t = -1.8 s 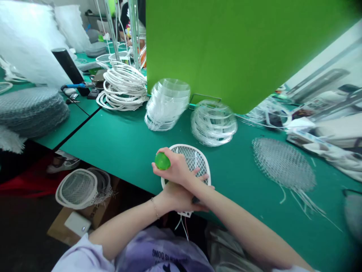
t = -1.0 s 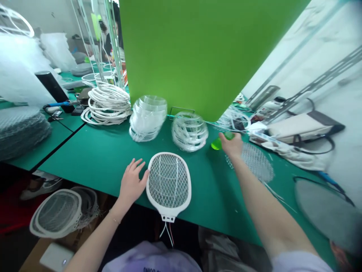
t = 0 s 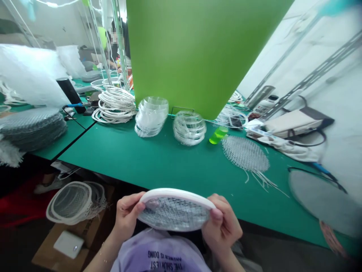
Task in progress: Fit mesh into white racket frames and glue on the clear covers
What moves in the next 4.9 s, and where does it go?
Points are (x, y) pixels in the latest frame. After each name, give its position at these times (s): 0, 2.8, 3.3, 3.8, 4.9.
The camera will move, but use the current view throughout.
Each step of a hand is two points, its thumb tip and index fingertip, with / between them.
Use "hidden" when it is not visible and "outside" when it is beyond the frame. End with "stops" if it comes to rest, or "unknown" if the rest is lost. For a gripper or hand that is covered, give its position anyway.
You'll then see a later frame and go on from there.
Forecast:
white racket frame: hidden hidden hidden (184, 165) (197, 176)
bunch of white racket frames: (114, 103) (114, 104) (116, 101) (108, 129) (103, 140)
left hand: (143, 201)/(148, 195) (124, 100)/(122, 94) (127, 105)/(125, 101) (118, 139)/(118, 133) (155, 139)/(140, 140)

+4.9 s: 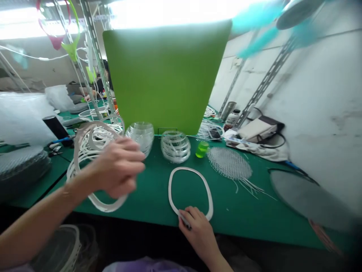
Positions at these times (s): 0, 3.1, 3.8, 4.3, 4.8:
white racket frame: (191, 196) (199, 205) stops
white racket frame: (103, 168) (149, 196) stops
oval wire mesh: hidden (227, 159) (233, 159) (224, 159) (303, 123)
oval wire mesh: hidden (227, 161) (234, 161) (225, 161) (303, 125)
right hand: (183, 215)/(179, 214) (221, 171)/(225, 168) (262, 148)/(263, 150) (248, 158)/(248, 160) (314, 101)/(318, 113)

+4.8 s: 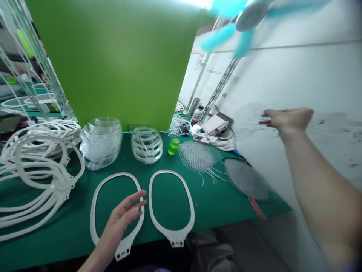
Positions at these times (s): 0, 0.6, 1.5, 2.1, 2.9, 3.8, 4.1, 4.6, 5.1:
oval wire mesh: (251, 121) (140, 207) (130, 203) (124, 203) (119, 202) (111, 203) stops
oval wire mesh: (251, 122) (144, 209) (142, 201) (173, 195) (168, 201) (168, 201) (169, 202) (163, 196) (165, 198)
left hand: (136, 201)/(144, 192) (127, 209)/(128, 194) (120, 208)/(118, 194) (112, 205)/(111, 193) (92, 244)/(70, 216) (122, 252)/(122, 213) (153, 253)/(158, 229) (153, 229)/(143, 202) (160, 233)/(159, 203)
right hand: (261, 102)/(260, 112) (129, 263)/(134, 232) (153, 193)/(159, 192) (181, 185)/(189, 183) (130, 205)/(135, 207) (179, 186)/(187, 185) (183, 190)/(187, 193) (173, 190)/(177, 192) (174, 191)/(178, 193)

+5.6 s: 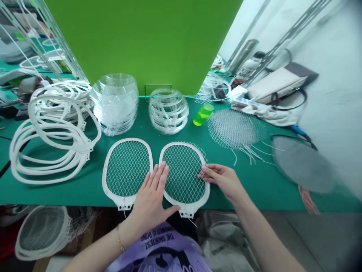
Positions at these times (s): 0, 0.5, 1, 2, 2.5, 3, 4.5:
clear ribbed plastic cover: hidden hidden (112, 93) (91, 62) (120, 184) (132, 173) (130, 169)
clear ribbed plastic cover: hidden hidden (169, 110) (187, 147) (200, 176) stops
left hand: (178, 203)/(169, 166) (183, 209)/(178, 180) (108, 108)/(112, 98) (82, 95)/(94, 88) (113, 222)/(121, 206) (137, 157)/(133, 143) (136, 161)/(131, 144)
right hand: (199, 167)/(201, 168) (202, 158)/(205, 155) (179, 123)/(173, 122) unknown

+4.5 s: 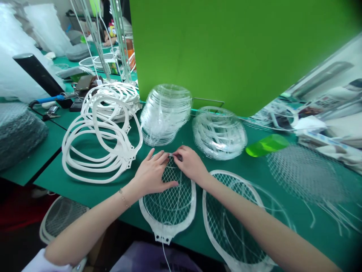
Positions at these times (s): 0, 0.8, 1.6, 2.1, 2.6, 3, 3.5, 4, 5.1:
left hand: (180, 184)/(173, 160) (179, 184)/(172, 159) (178, 185)/(173, 159) (179, 186)/(172, 160) (178, 186)/(172, 159) (177, 185)/(174, 159) (159, 210)/(169, 179) (157, 222)/(171, 179) (193, 213)/(200, 181)
right hand: (175, 156)/(172, 158) (173, 155)/(172, 158) (173, 155)/(172, 158) (173, 155)/(172, 158) (173, 157)/(173, 160) (174, 178)/(172, 168) (172, 230)/(173, 231) (172, 227)/(175, 234) (260, 188)/(263, 182)

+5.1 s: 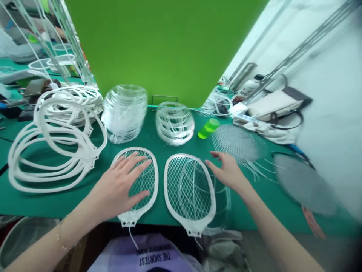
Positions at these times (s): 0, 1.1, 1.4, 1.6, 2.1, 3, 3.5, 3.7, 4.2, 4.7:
clear ribbed plastic cover: (204, 195) (189, 187) (189, 188) (189, 188) (189, 188) (189, 188) (188, 187) (188, 189) (188, 185) (187, 186)
left hand: (148, 191)/(153, 164) (181, 173)/(185, 162) (182, 173)/(186, 162) (183, 174)/(186, 163) (183, 175)/(186, 162) (182, 175)/(187, 162) (182, 177)/(187, 162) (185, 176)/(186, 164) (189, 207)/(194, 182) (191, 222)/(196, 179)
right hand: (202, 161)/(206, 157) (191, 156)/(187, 156) (190, 156)/(186, 157) (189, 156)/(186, 157) (189, 157)/(187, 158) (191, 155)/(189, 156) (190, 156)/(191, 157) (189, 156)/(189, 156) (204, 232)/(205, 224) (201, 227)/(202, 226)

